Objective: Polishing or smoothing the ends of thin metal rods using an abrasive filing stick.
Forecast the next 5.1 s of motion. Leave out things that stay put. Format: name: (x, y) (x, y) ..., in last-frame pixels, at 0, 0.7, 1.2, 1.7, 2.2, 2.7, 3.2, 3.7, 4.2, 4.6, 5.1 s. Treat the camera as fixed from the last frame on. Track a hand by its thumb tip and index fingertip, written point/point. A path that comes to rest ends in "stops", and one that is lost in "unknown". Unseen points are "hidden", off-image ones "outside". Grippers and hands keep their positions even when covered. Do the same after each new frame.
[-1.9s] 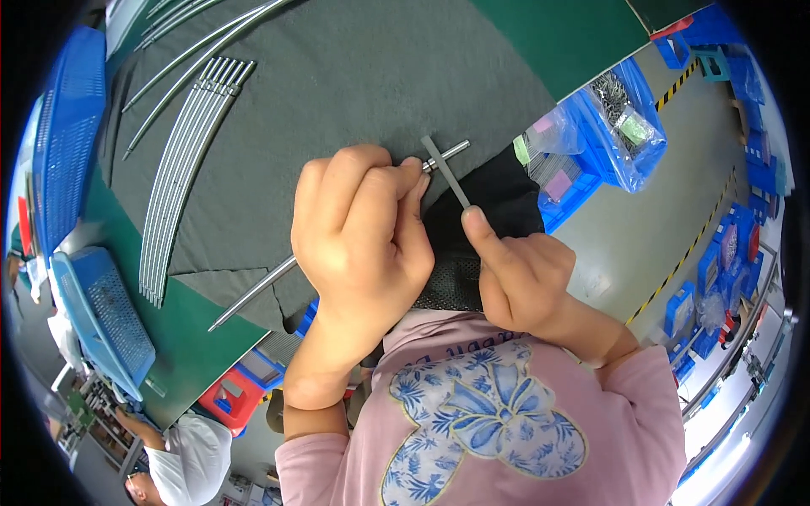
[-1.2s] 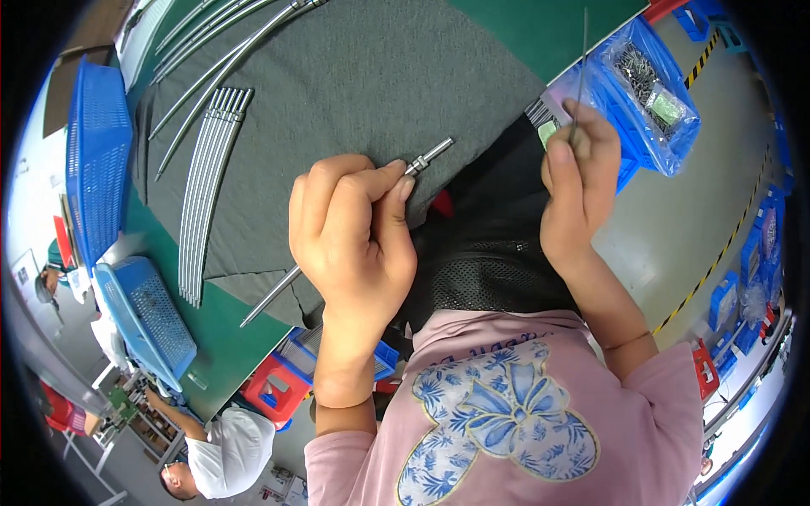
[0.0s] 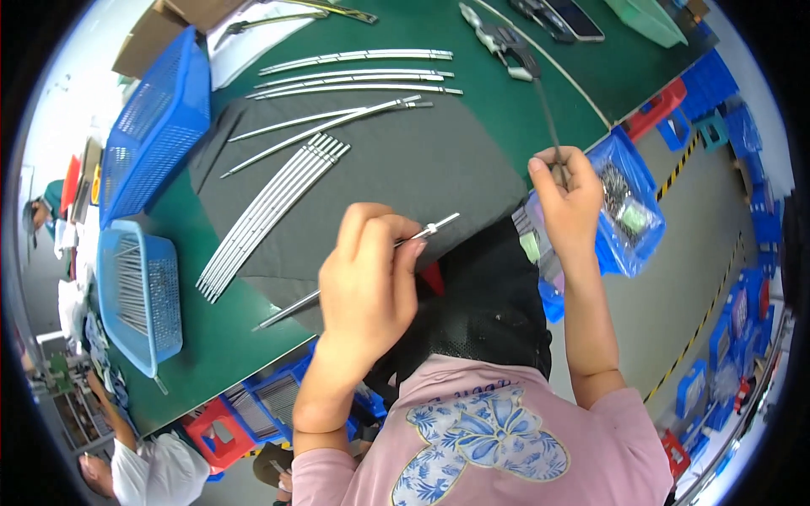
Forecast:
flat gray abrasive filing stick: (551, 129) (508, 134) (500, 126) (496, 118) (498, 114) (510, 114) (503, 154) (488, 224) (476, 235) (477, 241) (475, 231)
thin pointed metal rod with collar: (358, 269) (329, 105) (322, 98) (326, 101) (325, 94) (325, 94) (325, 94) (325, 94) (325, 94) hidden hidden
thin pointed metal rod with collar: (249, 206) (249, 206) (249, 206) (249, 206) (272, 224) (285, 249) (363, 263) (393, 258) stops
left hand: (410, 238)/(406, 232) (371, 116)/(375, 106) (348, 96)/(346, 88) (336, 104)/(334, 95) (298, 195)/(289, 195) (316, 241)/(306, 228) (369, 281)/(369, 263) (406, 273)/(412, 249) (450, 244)/(451, 235) (455, 242)/(456, 234) (458, 243)/(455, 241)
right hand: (531, 160)/(540, 162) (506, 165)/(515, 163) (502, 160)/(511, 159) (498, 151)/(507, 150) (505, 146)/(513, 137) (519, 146)/(527, 140) (528, 195)/(522, 164) (514, 266)/(498, 230) (507, 278)/(490, 242) (503, 294)/(483, 245) (505, 298)/(484, 245)

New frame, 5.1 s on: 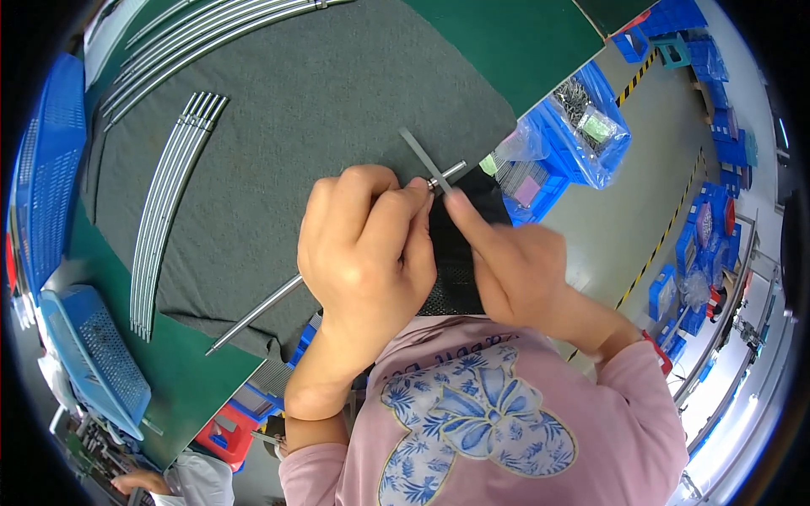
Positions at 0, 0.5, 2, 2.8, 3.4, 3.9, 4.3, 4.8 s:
flat gray abrasive filing stick: (437, 175) (428, 159) (442, 160) (454, 185) (451, 170) (431, 147) (374, 165) (401, 191)
right hand: (483, 252)/(452, 196) (463, 238)/(443, 189) (457, 225)/(439, 183) (496, 248)/(461, 196) (468, 241)/(449, 195) (455, 222)/(435, 181) (421, 232)/(405, 180) (440, 242)/(426, 194)

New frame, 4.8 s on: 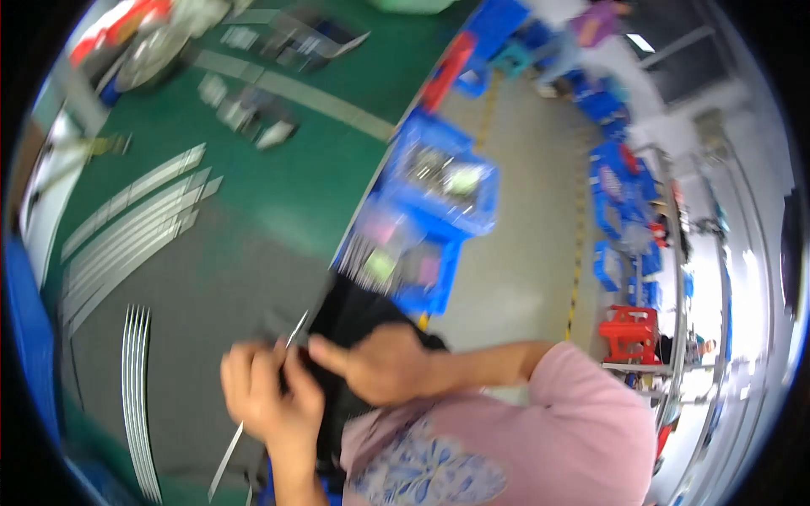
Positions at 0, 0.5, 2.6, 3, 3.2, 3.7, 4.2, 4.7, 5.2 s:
flat gray abrasive filing stick: (294, 336) (323, 318) hidden (338, 292) (308, 317) (309, 321) (284, 301) (318, 325) (319, 329)
right hand: (344, 361)/(309, 333) (352, 344)/(321, 327) (327, 330)/(325, 327) (367, 318)/(363, 340) (341, 341)/(345, 364) (339, 347)/(349, 368) (322, 338)/(332, 365) (338, 348)/(353, 375) (340, 350)/(353, 383)

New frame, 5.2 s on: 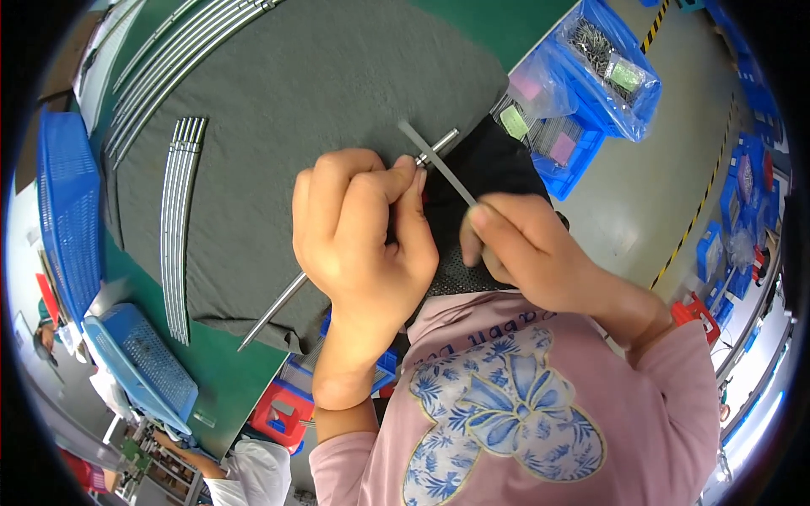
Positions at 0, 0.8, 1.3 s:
flat gray abrasive filing stick: (444, 170) (550, 80) (500, 94)
right hand: (465, 206)/(465, 253) (487, 137)/(488, 141) (452, 122)/(482, 129)

